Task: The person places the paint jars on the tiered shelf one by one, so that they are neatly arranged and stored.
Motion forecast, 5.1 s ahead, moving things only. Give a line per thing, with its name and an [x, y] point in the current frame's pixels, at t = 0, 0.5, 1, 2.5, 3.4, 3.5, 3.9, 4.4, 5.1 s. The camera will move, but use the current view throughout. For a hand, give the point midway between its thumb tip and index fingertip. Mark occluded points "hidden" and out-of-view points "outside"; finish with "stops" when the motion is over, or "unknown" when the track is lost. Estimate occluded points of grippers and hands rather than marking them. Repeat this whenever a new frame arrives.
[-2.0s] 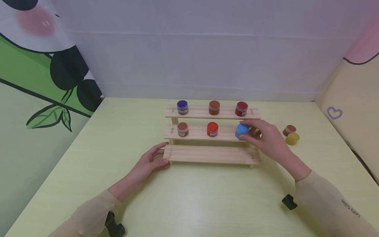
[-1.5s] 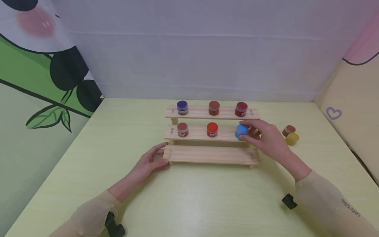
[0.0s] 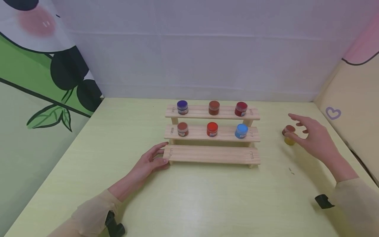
yellow paint jar: [290, 140] [290, 140] [291, 139] [278, 128] [212, 146] [206, 147] [195, 153] [186, 152] [182, 151]
right hand: [280, 125] [284, 132] [283, 137] [271, 127] [207, 144] [201, 146] [188, 150] [179, 150] [175, 149]

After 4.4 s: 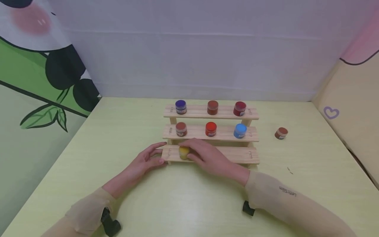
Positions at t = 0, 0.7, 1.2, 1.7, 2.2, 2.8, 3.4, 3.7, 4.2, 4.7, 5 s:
right hand: [178, 150] [174, 149] [174, 150] [174, 151] [183, 150] [214, 141] [247, 131] [261, 125] [273, 123] [273, 124] [273, 128]

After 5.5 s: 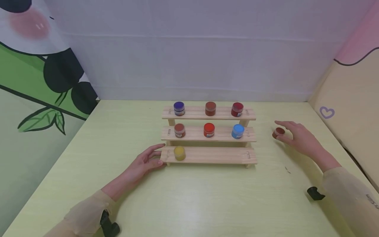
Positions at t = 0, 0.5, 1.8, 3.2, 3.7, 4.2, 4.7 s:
reddish-brown paint jar: [278, 133] [279, 133] [266, 119] [233, 134] [225, 137] [218, 141] [215, 145]
right hand: [270, 130] [271, 132] [259, 118] [225, 136] [217, 139] [211, 142] [207, 146]

